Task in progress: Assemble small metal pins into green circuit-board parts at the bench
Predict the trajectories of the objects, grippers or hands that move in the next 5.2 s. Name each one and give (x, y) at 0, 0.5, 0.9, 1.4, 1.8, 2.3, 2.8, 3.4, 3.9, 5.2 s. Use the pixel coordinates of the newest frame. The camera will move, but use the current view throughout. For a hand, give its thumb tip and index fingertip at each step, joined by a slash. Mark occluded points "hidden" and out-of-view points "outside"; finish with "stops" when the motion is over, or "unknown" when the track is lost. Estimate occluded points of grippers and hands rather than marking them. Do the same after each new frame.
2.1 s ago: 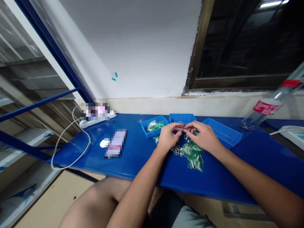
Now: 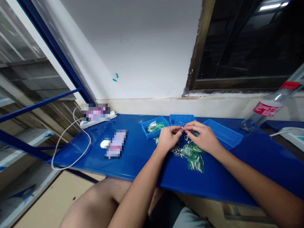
left hand: (183, 132)/(184, 128) (182, 131)/(184, 126) (182, 130)/(182, 124) (190, 137)/(191, 131) (188, 143)/(193, 140) (181, 136)/(187, 131) (183, 132)/(186, 126) (185, 129)/(186, 131) (184, 132)/(185, 130) (182, 132)/(184, 129)
right hand: (187, 131)/(183, 131) (186, 131)/(186, 128) (185, 129)/(189, 125) (195, 126)/(191, 125) (205, 127)/(204, 127) (193, 127)/(190, 126) (185, 131)/(185, 129) stops

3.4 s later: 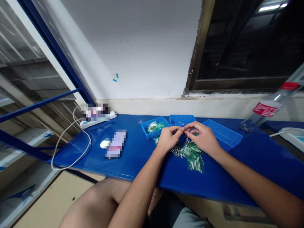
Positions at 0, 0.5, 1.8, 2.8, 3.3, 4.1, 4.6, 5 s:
left hand: (185, 129)/(186, 131) (184, 133)/(185, 130) (182, 132)/(184, 129) (183, 131)/(185, 127) (185, 140)/(188, 138) (188, 142)/(192, 138) (182, 141)/(187, 139) (182, 135)/(184, 130)
right hand: (186, 131)/(185, 130) (186, 131)/(185, 127) (185, 131)/(185, 128) (188, 129)/(185, 127) (202, 122)/(201, 120) (195, 124)/(197, 128) (188, 130)/(189, 132) (187, 131)/(184, 130)

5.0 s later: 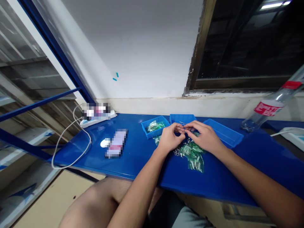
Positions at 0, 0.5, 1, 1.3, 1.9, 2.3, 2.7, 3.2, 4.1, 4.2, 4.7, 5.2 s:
left hand: (183, 135)/(185, 130) (182, 134)/(182, 125) (185, 129)/(184, 126) (184, 131)/(186, 128) (184, 131)/(184, 127) (187, 131)/(187, 129) (184, 131)/(185, 127) (187, 131)/(187, 130) (183, 130)/(184, 126) (186, 130)/(186, 129) (182, 132)/(185, 130) (184, 130)/(183, 127)

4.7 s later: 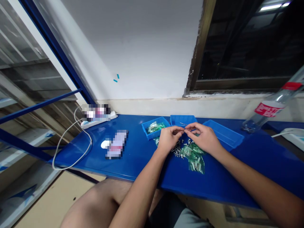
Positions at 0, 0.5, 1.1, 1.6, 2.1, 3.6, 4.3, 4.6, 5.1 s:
small green plastic bag of pins: (189, 152) (189, 152) (189, 152) (189, 152) (189, 151) (186, 129) (184, 127) (187, 126) (187, 126)
left hand: (183, 133)/(186, 131) (184, 131)/(184, 128) (195, 146)/(193, 139) (187, 141)/(191, 141) (200, 154)/(193, 143) (186, 134)/(189, 126) (185, 128)/(185, 128) (185, 129)/(181, 126) (187, 128)/(184, 122)
right hand: (186, 131)/(186, 129) (187, 131)/(186, 126) (202, 126)/(200, 125) (199, 125)/(201, 127) (193, 127)/(195, 130) (192, 125)/(185, 123) (187, 127)/(188, 128) (189, 126)/(190, 126) (189, 127)/(191, 126)

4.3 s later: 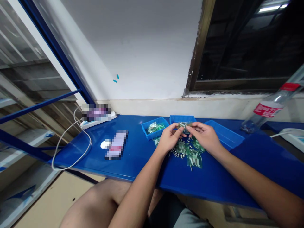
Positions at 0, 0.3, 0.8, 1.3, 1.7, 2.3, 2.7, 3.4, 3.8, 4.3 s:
small green plastic bag of pins: (184, 127) (187, 126) (186, 126) (180, 126) (182, 127) (181, 127) (183, 126) hidden hidden (154, 128)
left hand: (185, 129)/(185, 128) (184, 129)/(181, 126) (186, 129)/(183, 122) (183, 128)/(184, 125) (185, 130)/(181, 122) (183, 129)/(184, 126) (180, 128)/(181, 126) (163, 123)/(166, 121) (164, 128)/(166, 129) (172, 128)/(178, 126)
right hand: (187, 128)/(188, 128) (188, 127)/(190, 126) (189, 127)/(190, 126) (186, 131)/(184, 127) (186, 129)/(188, 126) (186, 130)/(186, 125) (188, 129)/(188, 126) (189, 129)/(184, 129) (184, 136)/(179, 136) (173, 158)/(166, 155)

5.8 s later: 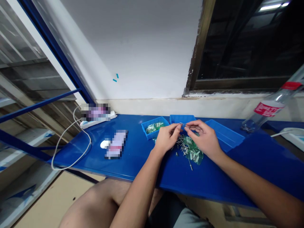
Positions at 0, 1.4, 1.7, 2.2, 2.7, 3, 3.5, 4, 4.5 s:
left hand: (181, 128)/(184, 126) (185, 131)/(181, 122) (187, 132)/(185, 129) (181, 135)/(180, 130) (183, 128)/(177, 123) (185, 130)/(180, 123) (183, 138)/(184, 132) (183, 139)/(185, 135) (192, 151)/(191, 142)
right hand: (186, 129)/(187, 126) (186, 133)/(183, 126) (187, 132)/(185, 131) (183, 132)/(183, 133) (184, 130)/(183, 134) (184, 131)/(183, 132) (188, 125)/(187, 127) (189, 123)/(189, 129) (190, 123)/(189, 127)

